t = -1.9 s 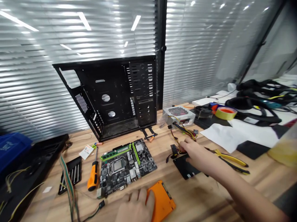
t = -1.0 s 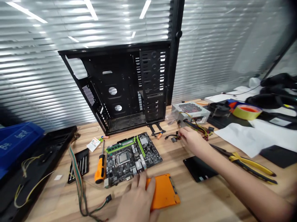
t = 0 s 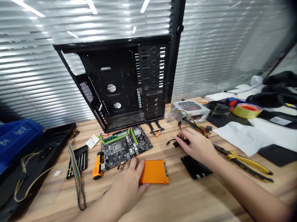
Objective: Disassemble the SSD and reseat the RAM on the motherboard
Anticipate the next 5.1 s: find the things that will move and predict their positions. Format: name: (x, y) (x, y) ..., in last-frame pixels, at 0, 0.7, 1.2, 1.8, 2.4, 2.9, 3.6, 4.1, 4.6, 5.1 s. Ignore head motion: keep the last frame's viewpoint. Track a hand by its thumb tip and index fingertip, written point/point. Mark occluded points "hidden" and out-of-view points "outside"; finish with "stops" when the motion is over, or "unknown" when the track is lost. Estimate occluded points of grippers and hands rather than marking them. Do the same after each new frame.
power supply cable bundle: (183, 136) (185, 138) (184, 138) (185, 140) (183, 143) (182, 144) (181, 144) (183, 141) (183, 141) (179, 137)
left hand: (146, 184)/(144, 161) (145, 194)/(147, 165) (144, 187)/(148, 164) (145, 188)/(151, 166) (146, 189)/(152, 168) (145, 188)/(151, 166) (144, 186)/(150, 166) (143, 186)/(149, 167) (143, 186)/(149, 166) (159, 164)/(158, 145)
right hand: (177, 137)/(180, 139) (191, 134)/(190, 136) (197, 143)/(188, 140) (184, 140)/(185, 142) (178, 139)/(182, 142) (177, 140)/(178, 143) (180, 137)/(180, 140) (182, 145)/(178, 138) (186, 142)/(186, 141) (182, 136)/(183, 136)

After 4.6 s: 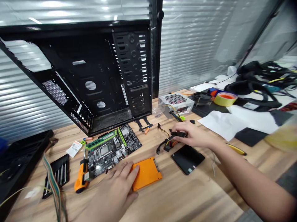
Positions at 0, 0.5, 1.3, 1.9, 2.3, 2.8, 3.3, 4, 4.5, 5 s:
power supply cable bundle: (171, 136) (166, 134) (162, 136) (162, 137) (161, 136) (152, 137) (155, 140) (157, 138) stops
yellow-handled pliers: (232, 147) (232, 147) (232, 147) (218, 143) (232, 129) (173, 136) (172, 140) (171, 141) (173, 140) (173, 144)
left hand: (133, 191)/(138, 168) (147, 166)/(145, 146) (147, 141)/(148, 140) (141, 147)/(142, 150) (140, 149)/(142, 149) (138, 146)/(139, 146) (144, 145)/(144, 151) (139, 146)/(143, 147) (138, 145)/(143, 146) (142, 147)/(147, 151)
right hand: (173, 137)/(174, 136) (169, 132)/(170, 132) (182, 134)/(180, 130) (211, 145)/(216, 141) (221, 132)/(221, 130) (167, 137)/(170, 136) (177, 142)/(171, 136) (177, 143)/(173, 136) (178, 141)/(173, 134) (177, 150)/(175, 146)

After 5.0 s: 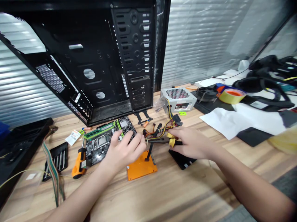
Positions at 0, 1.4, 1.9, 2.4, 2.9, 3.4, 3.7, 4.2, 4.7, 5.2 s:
left hand: (139, 140)/(144, 144) (136, 141)/(142, 142) (144, 143)/(147, 150) (145, 142)/(146, 149) (143, 143)/(145, 145) (147, 146)/(147, 143) (146, 145)/(145, 148) (150, 150)/(143, 149) (147, 146)/(144, 147) (140, 145)/(144, 146)
right hand: (174, 145)/(173, 141) (172, 141)/(170, 139) (174, 129)/(173, 133) (173, 129)/(173, 131) (178, 140)/(171, 134) (178, 141)/(174, 137) (178, 141)/(172, 137) (178, 141)/(170, 136) (177, 142)/(170, 136) (177, 145)/(170, 141)

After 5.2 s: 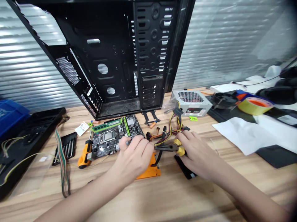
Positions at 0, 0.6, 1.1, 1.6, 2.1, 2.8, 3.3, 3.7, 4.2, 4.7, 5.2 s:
power supply cable bundle: (167, 136) (165, 136) (164, 136) (163, 136) (165, 137) (166, 142) (167, 140) (169, 142) (171, 143) stops
yellow-handled pliers: (179, 147) (177, 147) (176, 145) (174, 144) (176, 144) (177, 145) (176, 147) (176, 152) (177, 154) stops
left hand: (147, 147)/(150, 148) (153, 149)/(151, 149) (155, 152)/(151, 149) (152, 149)/(149, 148) (151, 144)/(151, 153) (146, 146)/(148, 148) (149, 145)/(150, 149) (151, 147)/(153, 154) (153, 153)/(155, 151) (154, 151)/(156, 150) (153, 150)/(153, 149)
right hand: (185, 151)/(177, 146) (182, 150)/(176, 145) (179, 146)/(176, 143) (179, 146)/(174, 142) (181, 143)/(177, 139) (182, 146)/(177, 139) (185, 150)/(176, 143) (186, 158)/(172, 149) (186, 160)/(171, 154) (187, 160)/(175, 150) (187, 159)/(179, 152)

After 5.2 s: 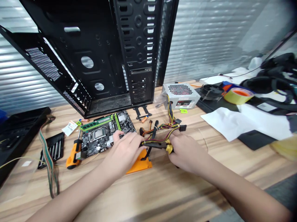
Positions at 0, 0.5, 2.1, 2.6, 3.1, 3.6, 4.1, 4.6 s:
power supply cable bundle: (161, 136) (157, 134) (170, 122) (169, 120) (172, 120) (169, 127) (171, 124) (180, 127)
yellow-handled pliers: (168, 146) (163, 143) (167, 132) (162, 131) (170, 129) (162, 134) (162, 136) (168, 143)
left hand: (142, 144)/(143, 143) (141, 144)/(140, 142) (189, 143)/(169, 136) (177, 140)/(165, 136) (197, 143)/(177, 133) (150, 115)/(150, 121) (159, 116)/(160, 121) (167, 119)/(167, 120)
right hand: (176, 150)/(169, 144) (166, 144)/(165, 141) unknown

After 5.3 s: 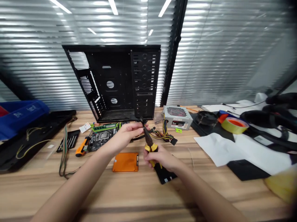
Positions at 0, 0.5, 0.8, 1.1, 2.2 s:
left hand: (147, 130)/(150, 129) (146, 132)/(144, 131) (146, 134)/(146, 131) (145, 134)/(143, 129) unknown
right hand: (146, 159)/(147, 157) (146, 152)/(149, 151) (145, 154)/(149, 153) (146, 152)/(151, 153) unknown

